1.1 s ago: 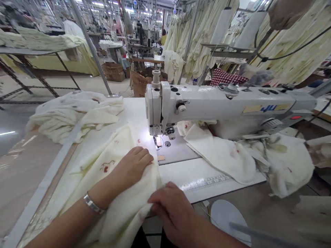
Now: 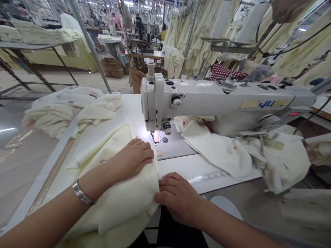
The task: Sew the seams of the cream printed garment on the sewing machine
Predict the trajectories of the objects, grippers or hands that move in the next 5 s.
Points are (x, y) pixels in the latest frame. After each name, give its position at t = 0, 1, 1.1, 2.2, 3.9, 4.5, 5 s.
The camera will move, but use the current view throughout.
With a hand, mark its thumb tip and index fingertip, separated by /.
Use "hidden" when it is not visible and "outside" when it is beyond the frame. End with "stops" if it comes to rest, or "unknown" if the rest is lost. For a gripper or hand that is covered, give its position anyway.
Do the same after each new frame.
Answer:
cream printed garment: (119, 189) (111, 184) (110, 183) (115, 165) (114, 165) (93, 167) (96, 163)
left hand: (152, 157)/(150, 162) (152, 162)/(156, 164) (152, 170)/(156, 168) (150, 153)/(154, 152) unknown
right hand: (164, 197)/(156, 203) (167, 190)/(164, 196) (164, 186)/(164, 193) (162, 160)/(161, 163) (58, 242)/(23, 231) (160, 164)/(154, 158) (159, 148)/(161, 151)

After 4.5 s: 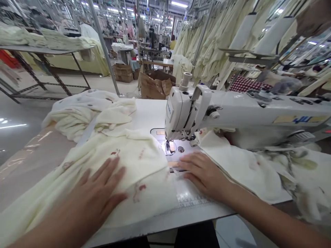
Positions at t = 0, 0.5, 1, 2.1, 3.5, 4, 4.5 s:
cream printed garment: (111, 176) (115, 172) (108, 164) (136, 180) (151, 181) (138, 171) (59, 193)
left hand: (122, 191)/(128, 171) (166, 173)/(165, 175) (165, 163)/(169, 155) (177, 198)/(184, 193) (168, 153)/(164, 146) (168, 152)/(165, 142) (80, 108)/(76, 97)
right hand: (181, 177)/(174, 169) (176, 158)/(178, 162) (175, 141)/(174, 136) (181, 151)/(180, 155) (176, 155)/(176, 150) (183, 140)/(177, 147) (176, 143)/(176, 146)

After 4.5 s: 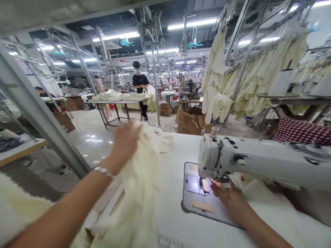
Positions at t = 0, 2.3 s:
cream printed garment: (137, 189) (155, 205)
right hand: (211, 183)/(211, 187) outside

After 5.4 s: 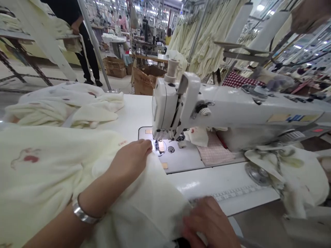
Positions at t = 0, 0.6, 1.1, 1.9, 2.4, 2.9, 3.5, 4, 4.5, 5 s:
cream printed garment: (67, 176) (66, 178) (71, 175) (79, 177) (97, 170) (108, 168) (82, 134) (70, 169) outside outside
rounded cream fabric piece: (147, 203) (146, 215) (147, 202) (153, 208) (159, 209) (164, 208) (132, 155) (155, 195) (150, 225) (147, 219)
left hand: (149, 147)/(149, 154) (143, 163)/(137, 171) (149, 150)/(147, 158) (160, 175)/(158, 158) (158, 174)/(157, 161) (158, 183)/(158, 166) (144, 134)/(149, 128) (145, 167)/(143, 157) (98, 221)/(102, 238) outside

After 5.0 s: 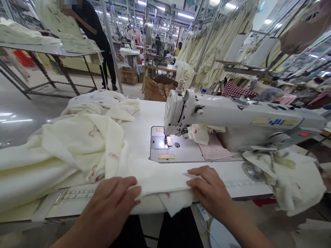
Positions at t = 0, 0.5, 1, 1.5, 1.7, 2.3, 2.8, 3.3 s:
cream printed garment: (78, 158) (85, 151) (86, 153) (103, 151) (105, 148) (113, 150) (114, 137) (116, 123)
rounded cream fabric piece: (160, 183) (158, 186) (152, 187) (158, 183) (158, 182) (163, 181) (153, 161) (149, 139)
left hand: (128, 200)/(139, 193) (126, 190)/(135, 194) (151, 143)/(154, 149) (164, 164)/(163, 152) (167, 163)/(166, 149) (169, 163)/(168, 153) (158, 146)/(159, 139) (153, 121)/(156, 122)
right hand: (196, 183)/(190, 187) (200, 191)/(192, 195) (186, 201)/(180, 184) (184, 193)/(180, 187) (186, 191)/(182, 185) (187, 192)/(183, 186) (173, 166)/(170, 163) (167, 149)/(165, 147)

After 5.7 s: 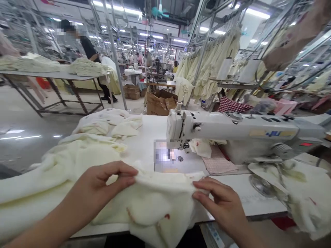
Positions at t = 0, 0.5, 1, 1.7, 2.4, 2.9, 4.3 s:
cream printed garment: (78, 176) (80, 172) (71, 184) (115, 168) (126, 166) (132, 172) (106, 170)
rounded cream fabric piece: (163, 200) (154, 178) hidden hidden hidden hidden hidden
left hand: (134, 176)/(132, 168) (139, 129)/(137, 135) (147, 150)/(150, 154) (170, 177)/(169, 163) (172, 167)/(171, 165) (182, 200)/(183, 189) (167, 185)/(167, 178)
right hand: (195, 191)/(193, 186) (200, 168)/(200, 177) (166, 246)/outside (191, 210)/(187, 211) (186, 196)/(181, 196) (195, 207)/(190, 207) (181, 226)/(174, 226)

